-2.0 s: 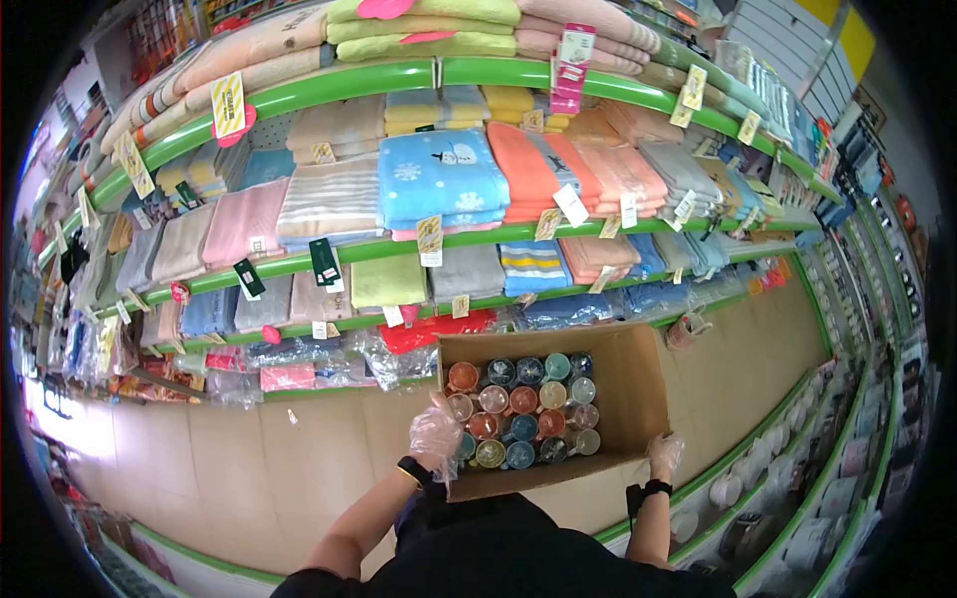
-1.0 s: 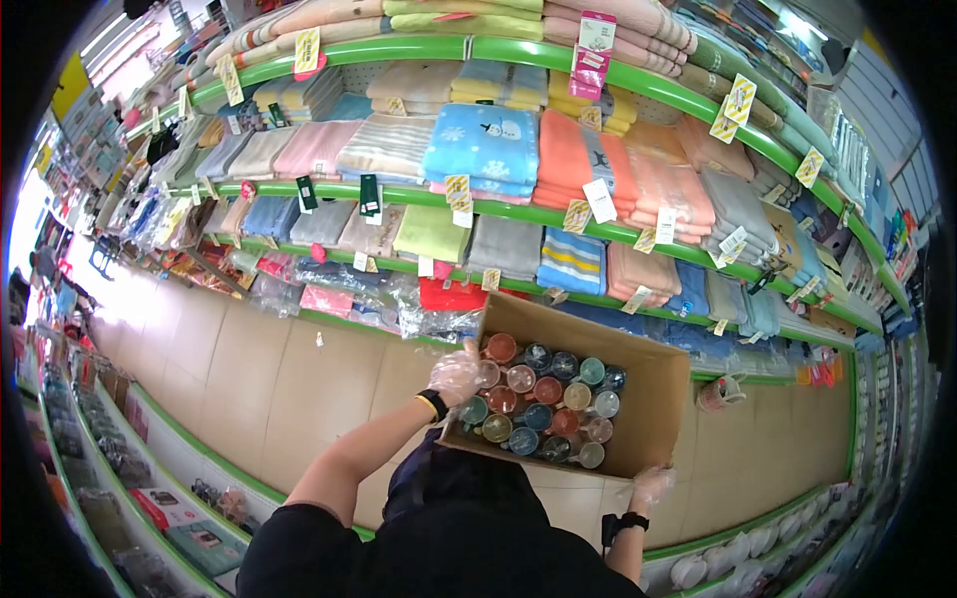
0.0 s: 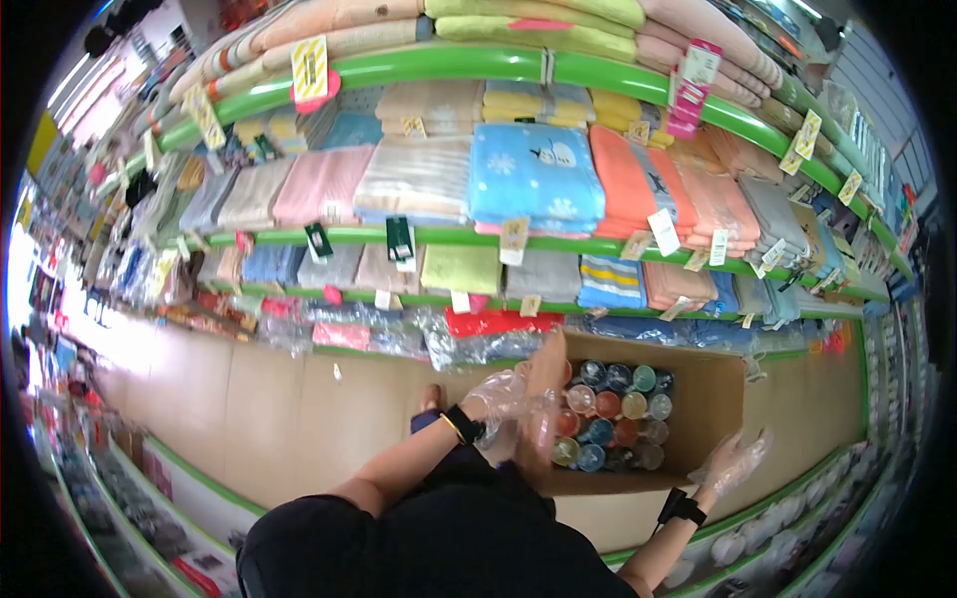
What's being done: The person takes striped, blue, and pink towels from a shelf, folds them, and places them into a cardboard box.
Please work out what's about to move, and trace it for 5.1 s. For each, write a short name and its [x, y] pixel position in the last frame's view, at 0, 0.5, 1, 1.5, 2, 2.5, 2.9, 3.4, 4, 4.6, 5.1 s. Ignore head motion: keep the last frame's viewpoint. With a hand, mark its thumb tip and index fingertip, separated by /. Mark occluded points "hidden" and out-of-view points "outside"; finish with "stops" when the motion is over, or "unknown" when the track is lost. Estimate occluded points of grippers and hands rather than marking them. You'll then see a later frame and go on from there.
left hand: [543, 402]/[530, 376] [380, 256]/[394, 246] [341, 236]/[353, 246] [343, 255]/[354, 258] [332, 223]/[343, 213] [344, 227]/[352, 208] [342, 228]/[353, 211] [371, 231]/[372, 215] [385, 225]/[401, 228] [384, 247]/[383, 260] [382, 254]/[387, 273]
right hand: [747, 435]/[768, 429] [428, 233]/[430, 206] [408, 214]/[400, 184] [419, 201]/[399, 174] [415, 225]/[397, 195] [401, 214]/[404, 193] [405, 213]/[407, 207] [382, 232]/[392, 201] [397, 248]/[405, 242] [397, 240]/[399, 247] [379, 214]/[388, 176]

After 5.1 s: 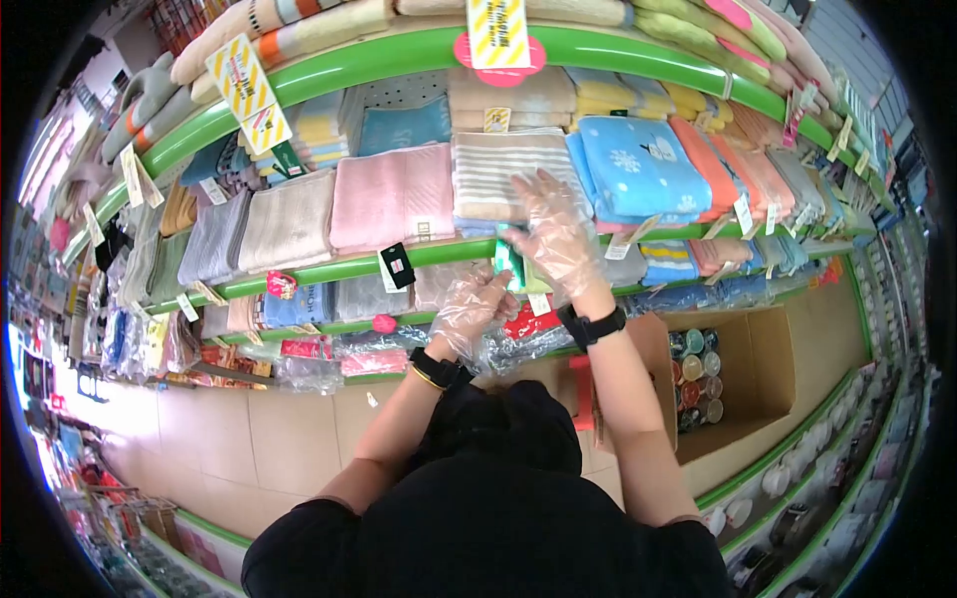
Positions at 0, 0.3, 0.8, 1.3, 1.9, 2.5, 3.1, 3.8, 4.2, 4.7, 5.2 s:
beige and white striped towel: [511, 176] [511, 176] [509, 160] [510, 173] [510, 173] [504, 197] [523, 330] [661, 343] [700, 342] [693, 336] [691, 327]
left hand: [505, 272]/[508, 292] [495, 283]/[500, 293] [447, 262]/[450, 263] [455, 252]/[448, 224] [458, 262]/[449, 231] [442, 231]/[481, 219] [463, 332]/[471, 328] [644, 328]/[640, 298] [673, 305]/[677, 273] [665, 306]/[662, 285] [673, 292]/[671, 280]
right hand: [510, 227]/[520, 180] [504, 216]/[505, 175] [514, 193]/[525, 178] [519, 243]/[510, 188] [538, 217]/[525, 179] [549, 220]/[533, 187] [614, 363]/[608, 309] [686, 354]/[687, 339] [704, 370]/[713, 349] [703, 366]/[708, 346] [693, 364]/[703, 333]

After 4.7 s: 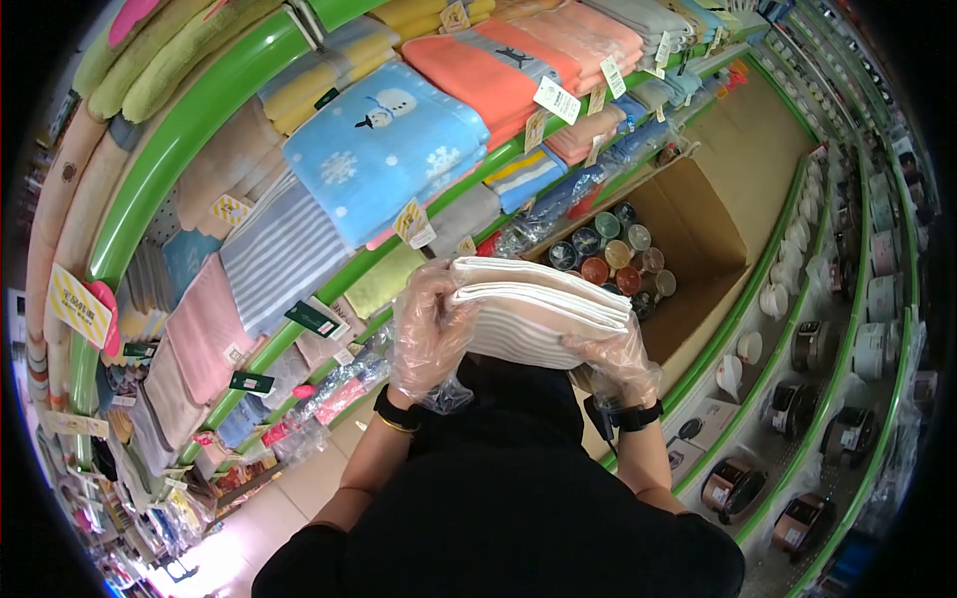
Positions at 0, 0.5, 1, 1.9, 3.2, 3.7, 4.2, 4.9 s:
beige and white striped towel: [535, 311] [518, 315] [495, 323] [470, 353] [601, 300] [610, 283] [564, 291] [563, 281]
left hand: [474, 304]/[455, 285] [457, 305]/[446, 292] [467, 333]/[438, 321] [420, 324]/[406, 312] [512, 302]/[514, 282] [480, 292]/[476, 278] [479, 324]/[470, 315] [484, 327]/[473, 318]
right hand: [565, 341]/[573, 298] [542, 356]/[551, 297] [525, 345]/[528, 312] [509, 336]/[505, 307] [641, 300]/[634, 275] [621, 284]/[617, 276] [588, 298]/[585, 295] [582, 275]/[587, 273]

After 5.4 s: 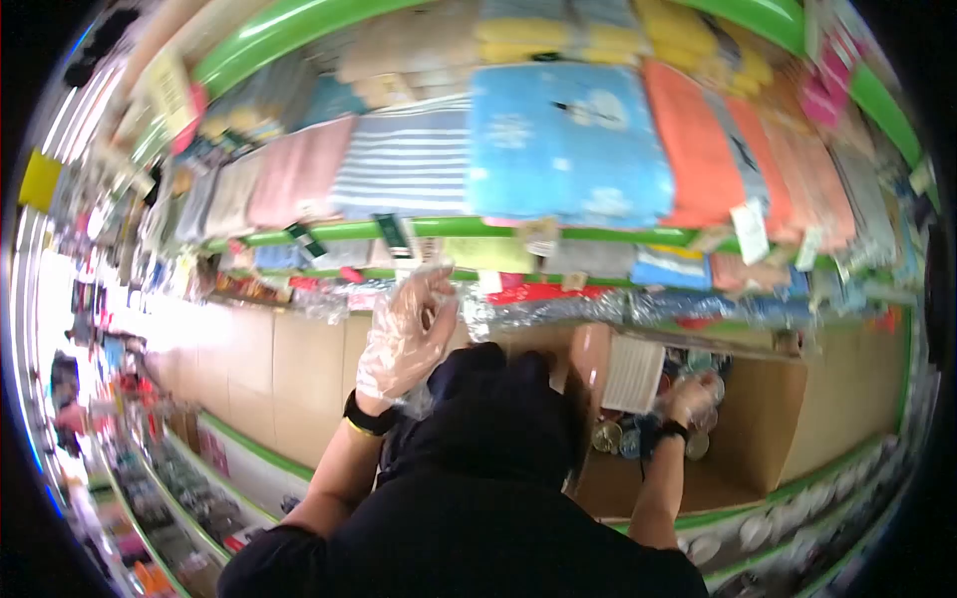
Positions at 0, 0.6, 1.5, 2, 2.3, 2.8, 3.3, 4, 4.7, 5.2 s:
blue and white striped towel: [404, 161] [404, 161] [410, 228] [408, 288] [389, 295] [347, 345] [347, 340] [335, 341] [337, 333] [343, 335]
left hand: [446, 304]/[445, 275] [346, 213]/[355, 176] [339, 311]/[344, 291] [321, 326]/[329, 277] [317, 315]/[324, 279] [332, 350]/[346, 313] [318, 329]/[346, 311] [313, 345]/[331, 319] [300, 351]/[310, 336] [306, 330]/[306, 303]
right hand: [699, 372]/[701, 370] [500, 294]/[500, 266] [424, 251]/[430, 227] [432, 355]/[445, 308] [440, 343]/[474, 280] [338, 345]/[326, 310] [353, 349]/[331, 336] [321, 342]/[315, 319] [334, 374]/[334, 297] [372, 349]/[365, 320]

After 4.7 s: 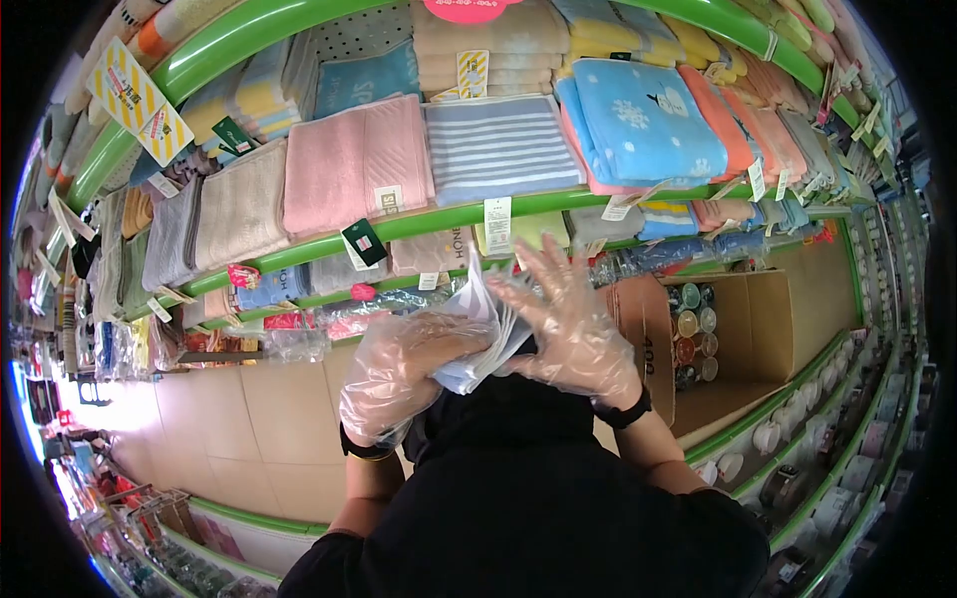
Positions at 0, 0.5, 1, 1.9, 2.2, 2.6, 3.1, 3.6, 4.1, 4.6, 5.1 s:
blue and white striped towel: [481, 329] [472, 333] [495, 341] [514, 333] [507, 338] [519, 339] [582, 314] [646, 313] [783, 331] [692, 340] [661, 319]
left hand: [448, 363]/[478, 335] [437, 338]/[430, 305] [447, 311]/[442, 292] [482, 365]/[461, 287] [492, 362]/[477, 290] [455, 308]/[438, 303] [533, 348]/[529, 311] [603, 335]/[583, 288] [679, 333]/[670, 278] [623, 322]/[609, 284] [623, 323]/[610, 297]
right hand: [500, 374]/[492, 281] [535, 330]/[525, 300] [529, 337]/[533, 315] [574, 335]/[572, 304] [578, 331]/[571, 301] [587, 310]/[580, 285] [628, 273]/[618, 260] [661, 332]/[657, 300] [764, 352]/[762, 340] [682, 341]/[682, 331] [660, 326]/[662, 328]

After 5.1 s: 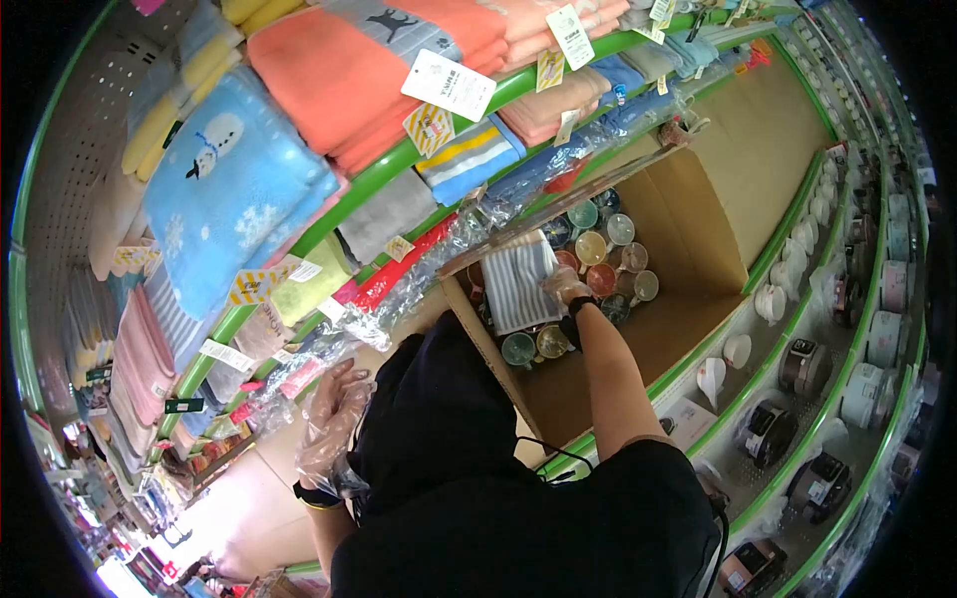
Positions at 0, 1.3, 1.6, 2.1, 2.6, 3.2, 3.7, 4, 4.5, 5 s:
blue and white striped towel: [522, 284] [481, 306] [481, 306] [481, 306] hidden hidden hidden hidden hidden hidden
blue and white striped towel: [173, 318] [173, 318] [173, 318] [173, 318] [159, 308] [134, 417] [207, 470] [212, 470] [207, 497] [198, 495]
left hand: [363, 397]/[351, 363] [218, 389]/[195, 373] [188, 370]/[166, 348] [193, 361]/[180, 333] [150, 364]/[139, 349] [134, 458]/[115, 435] [180, 469]/[182, 435] [200, 469]/[171, 439] [199, 490]/[180, 461] [183, 483]/[169, 467]
right hand: [537, 281]/[548, 277] [538, 238]/[546, 230] [446, 264]/[457, 234] [209, 387]/[165, 376] [204, 339]/[175, 313] [152, 431]/[128, 414] [232, 482]/[200, 488] [248, 503]/[219, 486] [202, 480]/[180, 479] [189, 478]/[176, 480]

